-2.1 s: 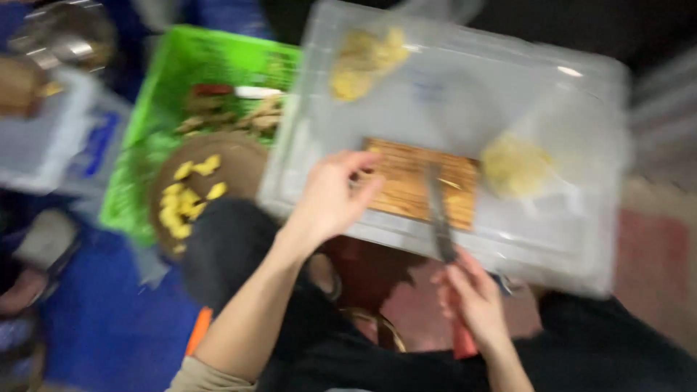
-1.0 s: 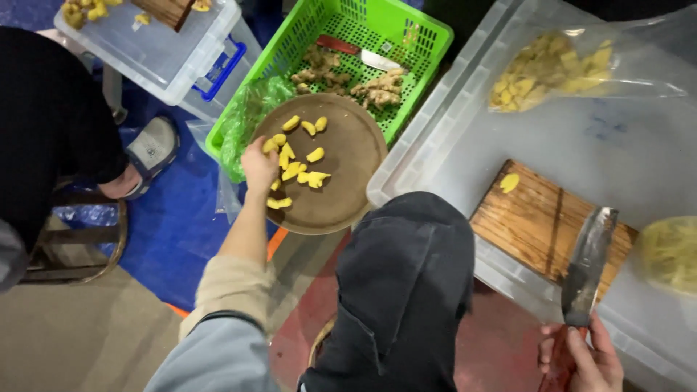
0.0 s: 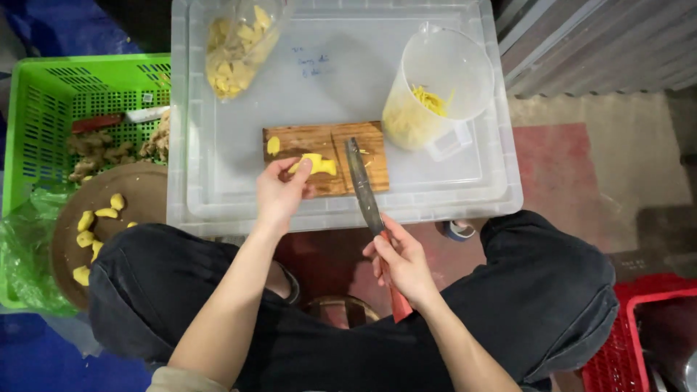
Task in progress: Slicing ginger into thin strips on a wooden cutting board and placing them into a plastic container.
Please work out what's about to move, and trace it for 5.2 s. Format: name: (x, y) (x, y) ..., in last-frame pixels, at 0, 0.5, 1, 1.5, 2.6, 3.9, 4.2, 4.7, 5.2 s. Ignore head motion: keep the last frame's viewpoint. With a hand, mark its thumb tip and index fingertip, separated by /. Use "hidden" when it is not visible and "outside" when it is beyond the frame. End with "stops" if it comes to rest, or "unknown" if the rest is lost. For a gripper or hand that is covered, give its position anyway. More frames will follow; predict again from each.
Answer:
left hand: (309, 160)/(300, 160) (302, 190)/(294, 163) (310, 190)/(303, 163) (308, 186)/(301, 161) (313, 188)/(303, 164) (332, 197)/(300, 159) (330, 198)/(300, 158) (321, 198)/(301, 152) (314, 193)/(299, 166)

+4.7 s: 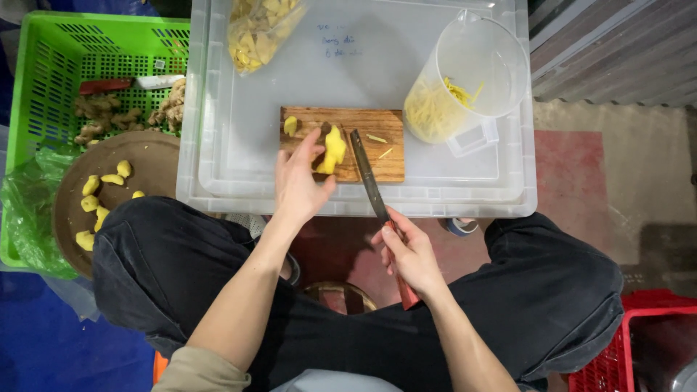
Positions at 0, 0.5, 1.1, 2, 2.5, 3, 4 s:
large red-handled knife: (381, 215) (380, 213) (368, 219) (380, 211) (378, 217) (378, 214) (384, 209)
left hand: (334, 181)/(318, 133) (327, 176)/(314, 146) (325, 173)/(316, 156) (325, 174)/(319, 158) (344, 178)/(323, 142) (352, 177)/(327, 137) (339, 169)/(333, 148)
right hand: (387, 228)/(384, 209) (385, 229)/(382, 209) (375, 237)/(372, 214) (385, 230)/(382, 209) (383, 231)/(380, 211) (383, 230)/(381, 211) (388, 228)/(387, 208)

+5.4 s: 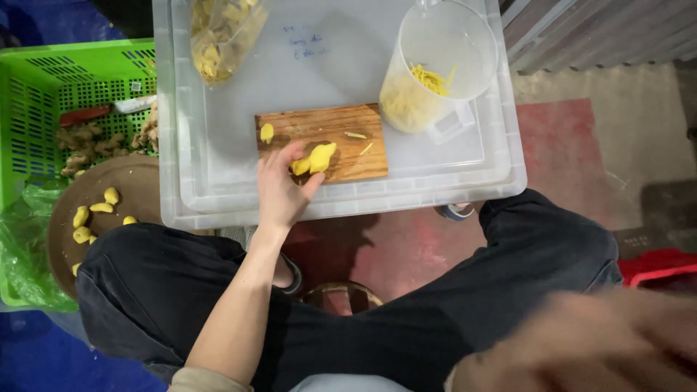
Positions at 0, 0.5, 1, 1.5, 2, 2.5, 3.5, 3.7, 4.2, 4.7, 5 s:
large red-handled knife: hidden hidden hidden (375, 205) (360, 215) (358, 216) (359, 213) (356, 213) (359, 208) (361, 209) (372, 203)
left hand: (325, 179)/(305, 146) (321, 180)/(305, 145) (314, 180)/(307, 151) (329, 178)/(311, 158) (324, 175)/(309, 160) (322, 175)/(310, 160) (325, 177)/(309, 159) (324, 178)/(309, 159) (325, 176)/(311, 158) (312, 181)/(297, 158) (333, 182)/(307, 153)

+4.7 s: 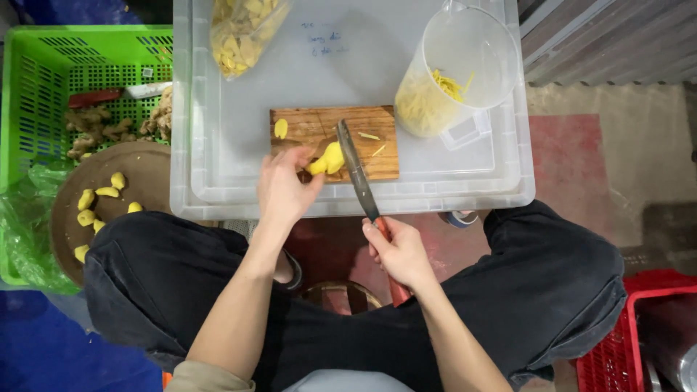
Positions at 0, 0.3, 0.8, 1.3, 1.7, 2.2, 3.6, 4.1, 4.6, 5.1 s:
left hand: (322, 178)/(309, 154) (344, 181)/(319, 150) (328, 178)/(321, 155) (333, 178)/(320, 152) (333, 170)/(325, 150) (334, 172)/(327, 143) (306, 159)/(301, 133) (338, 184)/(313, 136) (338, 183)/(314, 136) (326, 178)/(311, 146)

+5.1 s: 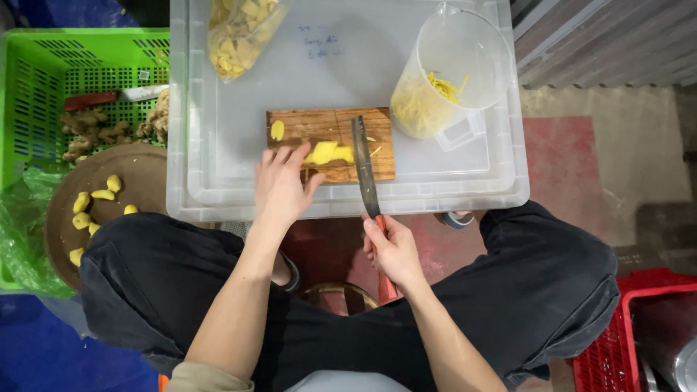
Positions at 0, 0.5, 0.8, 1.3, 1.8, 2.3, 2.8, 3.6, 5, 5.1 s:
large red-handled knife: (371, 207) (365, 209) (364, 210) (362, 212) (361, 217) (360, 217) (359, 216) (351, 202) (362, 206) (361, 205)
left hand: (322, 179)/(307, 148) (335, 175)/(331, 154) (336, 171)/(330, 152) (338, 173)/(328, 154) (336, 171)/(329, 155) (335, 172)/(328, 156) (335, 172)/(328, 155) (334, 173)/(324, 155) (326, 165)/(318, 144) (325, 164)/(317, 142)
right hand: (365, 220)/(361, 237) (362, 224)/(357, 238) (361, 226)/(361, 243) (359, 227)/(357, 238) (355, 231)/(357, 231) (356, 231)/(359, 231) (354, 232)/(358, 234) (342, 213)/(352, 225) (357, 216)/(360, 239) (356, 216)/(360, 235)

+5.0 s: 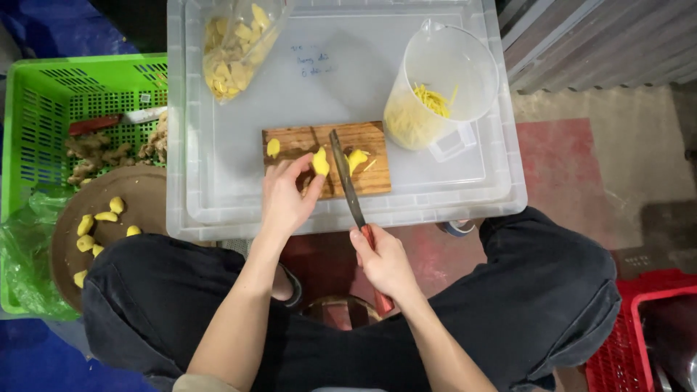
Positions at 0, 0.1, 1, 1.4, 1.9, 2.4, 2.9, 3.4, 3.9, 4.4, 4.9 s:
large peeled ginger piece: (320, 162) (320, 162) (320, 158) (338, 158) (332, 162) (327, 165) (324, 172) (326, 168) (326, 169) (325, 172) (322, 180)
left hand: (322, 180)/(313, 159) (321, 179)/(313, 158) (319, 175)/(318, 146) (335, 171)/(335, 144) (388, 279)/(381, 239) (316, 165)/(323, 167) (330, 201)/(321, 160) (327, 186)/(316, 161) (332, 182)/(321, 159) (322, 178)/(325, 162) (326, 191)/(321, 171)
right hand: (354, 230)/(358, 252) (353, 229)/(357, 249) (358, 226)/(352, 245) (366, 227)/(355, 236) (360, 232)/(349, 232) (363, 229)/(355, 241) (359, 234)/(351, 241) (358, 232)/(361, 256) (362, 228)/(358, 247) stops

